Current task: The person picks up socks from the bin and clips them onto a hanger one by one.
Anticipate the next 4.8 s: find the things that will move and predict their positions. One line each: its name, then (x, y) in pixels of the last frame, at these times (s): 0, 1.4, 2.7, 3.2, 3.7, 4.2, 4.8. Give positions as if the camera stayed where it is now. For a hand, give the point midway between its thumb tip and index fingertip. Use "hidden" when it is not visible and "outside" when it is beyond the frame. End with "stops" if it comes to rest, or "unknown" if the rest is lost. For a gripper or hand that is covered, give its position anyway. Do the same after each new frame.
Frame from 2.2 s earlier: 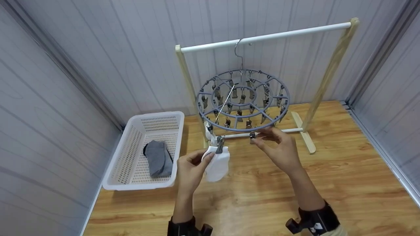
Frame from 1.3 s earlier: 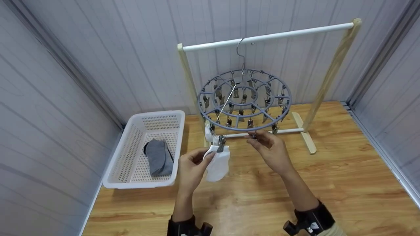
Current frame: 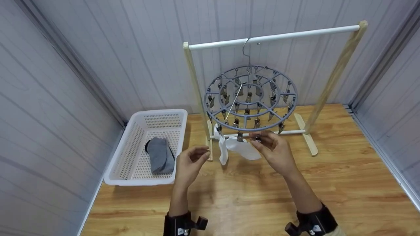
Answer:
gray sock: (158, 154) (158, 154) (158, 154) (154, 150) (154, 148) (155, 146) (155, 143)
left hand: (208, 150) (180, 143) (152, 131) (152, 138) (150, 138) (149, 136) (154, 134)

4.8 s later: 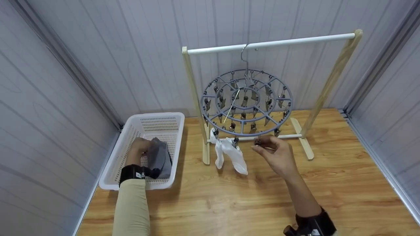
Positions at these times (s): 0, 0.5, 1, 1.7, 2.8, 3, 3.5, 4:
gray sock: (157, 154) (156, 153) (155, 150) (163, 137) (206, 158) (213, 161) (220, 162) (231, 167)
left hand: (151, 142) (151, 139) (147, 132) (149, 123) (198, 146) (205, 148) (214, 151) (226, 155)
right hand: (252, 143) (252, 144) (252, 143) (253, 144) (252, 144) (252, 143) (251, 146) (247, 150)

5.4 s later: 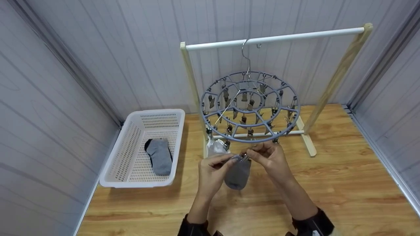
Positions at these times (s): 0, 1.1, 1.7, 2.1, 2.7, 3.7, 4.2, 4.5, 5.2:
gray sock: (238, 173) (231, 171) (214, 171) (209, 168) (212, 165) (220, 162) (241, 156) stops
left hand: (234, 157) (226, 154) (211, 149) (204, 148) (204, 148) (210, 149) (213, 149) (206, 147) (178, 127)
right hand: (246, 151) (240, 146) (255, 143) (258, 142) (250, 140) (249, 142) (249, 141) (251, 140) (253, 139)

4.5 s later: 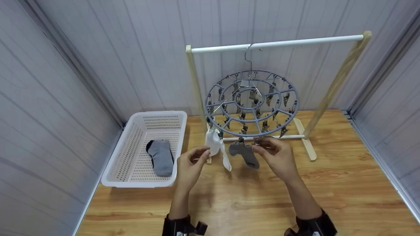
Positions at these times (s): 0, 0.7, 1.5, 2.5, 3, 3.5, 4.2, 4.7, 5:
left hand: (207, 149) (181, 129) (167, 134) (153, 144) stops

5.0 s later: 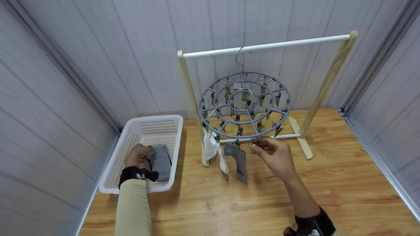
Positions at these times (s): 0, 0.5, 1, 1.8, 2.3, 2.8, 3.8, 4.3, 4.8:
gray sock: (160, 162) (160, 161) (160, 160) (159, 158) (158, 155) (160, 152) (187, 159) (205, 166) (218, 174)
left hand: (149, 150) (151, 148) (153, 147) (152, 138) (148, 138) (149, 140) (181, 152) (199, 155) (212, 157)

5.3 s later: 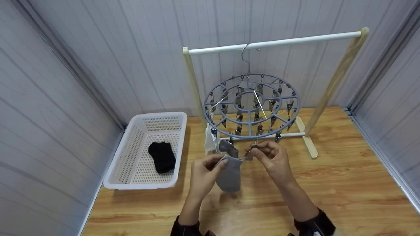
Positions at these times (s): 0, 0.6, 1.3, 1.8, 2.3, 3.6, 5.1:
gray sock: (230, 174) (237, 175) (236, 173) (235, 173) (230, 170) (217, 165) (225, 167)
left hand: (225, 158) (232, 160) (232, 158) (231, 157) (225, 156) (209, 152) (192, 145)
right hand: (250, 148) (248, 151) (246, 153) (242, 151) (248, 145) (256, 140) (247, 148)

